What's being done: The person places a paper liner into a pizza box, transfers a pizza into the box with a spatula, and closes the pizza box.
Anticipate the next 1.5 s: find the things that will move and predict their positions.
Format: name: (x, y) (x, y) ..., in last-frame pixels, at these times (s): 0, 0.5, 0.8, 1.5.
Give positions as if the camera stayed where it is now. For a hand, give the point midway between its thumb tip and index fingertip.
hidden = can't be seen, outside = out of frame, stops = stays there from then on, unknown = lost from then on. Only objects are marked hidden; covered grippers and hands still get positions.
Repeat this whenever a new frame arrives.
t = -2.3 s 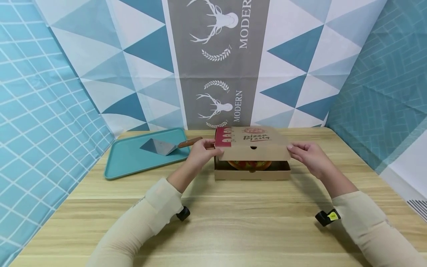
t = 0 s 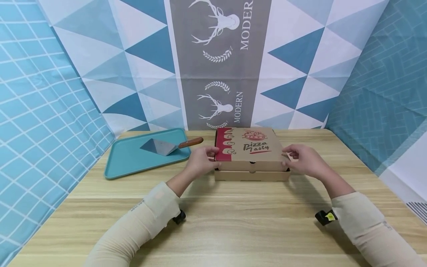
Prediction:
left hand: (217, 157) (233, 152) (234, 157) (232, 164)
right hand: (281, 157) (268, 150) (266, 156) (266, 163)

